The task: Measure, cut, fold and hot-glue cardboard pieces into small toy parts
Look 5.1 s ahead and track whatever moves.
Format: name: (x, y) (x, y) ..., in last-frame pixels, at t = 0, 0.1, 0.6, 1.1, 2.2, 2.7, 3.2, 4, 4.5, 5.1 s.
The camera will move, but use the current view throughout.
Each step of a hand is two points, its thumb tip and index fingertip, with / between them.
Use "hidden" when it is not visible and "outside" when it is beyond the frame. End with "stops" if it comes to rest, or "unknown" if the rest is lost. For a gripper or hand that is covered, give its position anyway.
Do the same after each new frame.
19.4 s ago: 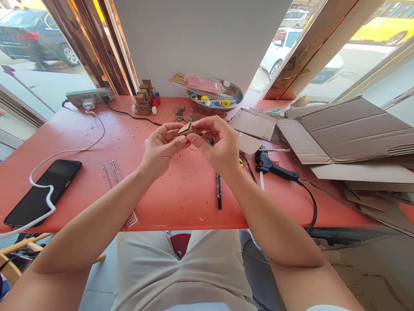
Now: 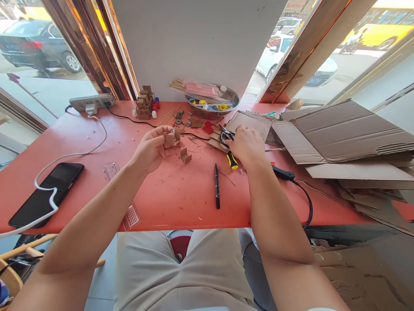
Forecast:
larger folded cardboard piece: (171, 138) (172, 138) (175, 135) (168, 143) (168, 142) (170, 138) (173, 138) (198, 129) (197, 143) (190, 143)
smaller folded cardboard piece: (185, 156) (185, 156) (185, 156) (185, 156) (185, 156) (185, 156) (185, 156) (186, 158) (185, 158) (184, 145)
black-handled scissors: (226, 135) (226, 135) (210, 117) (189, 142) (189, 144) (222, 133) (241, 143) stops
left hand: (176, 138)/(168, 134) (177, 137)/(169, 134) (178, 136)/(169, 134) (175, 134)/(167, 133) (174, 137)/(167, 137) (175, 134)/(165, 131) (179, 137)/(167, 132) (188, 155)/(184, 154) (183, 161)/(186, 158) (189, 146)/(182, 143)
right hand: (226, 138)/(226, 132) (232, 141)/(230, 139) (197, 133)/(208, 133) (186, 152)/(193, 150) (187, 151)/(192, 147) (213, 138)/(220, 141) (194, 139)/(199, 130) (182, 131)/(196, 127) (195, 145)/(195, 147) (190, 147)/(191, 150)

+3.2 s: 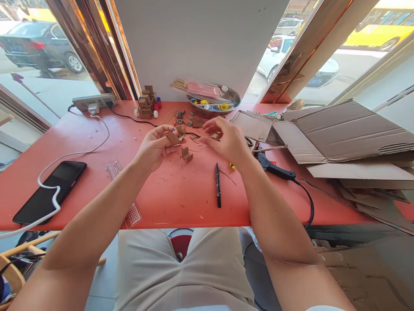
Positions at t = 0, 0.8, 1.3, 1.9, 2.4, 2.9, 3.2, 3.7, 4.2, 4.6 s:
larger folded cardboard piece: (175, 136) (199, 128) (198, 142) (192, 142) (196, 140) (194, 139) stops
smaller folded cardboard piece: (187, 155) (188, 157) (186, 157) (186, 144) (188, 143) (186, 142) (186, 144) (186, 141) stops
left hand: (181, 136)/(169, 131) (189, 154)/(185, 153) (185, 160)/(187, 157) (191, 145)/(183, 142) (188, 137)/(185, 142) (187, 136)/(187, 143) (188, 138)/(187, 144) (186, 135)/(186, 142) stops
right hand: (195, 139)/(200, 130) (184, 130)/(197, 126) (196, 145)/(196, 146) (191, 146)/(193, 148) (193, 144)/(192, 141) (187, 149)/(191, 136) (186, 152)/(184, 138) (186, 149)/(181, 138) stops

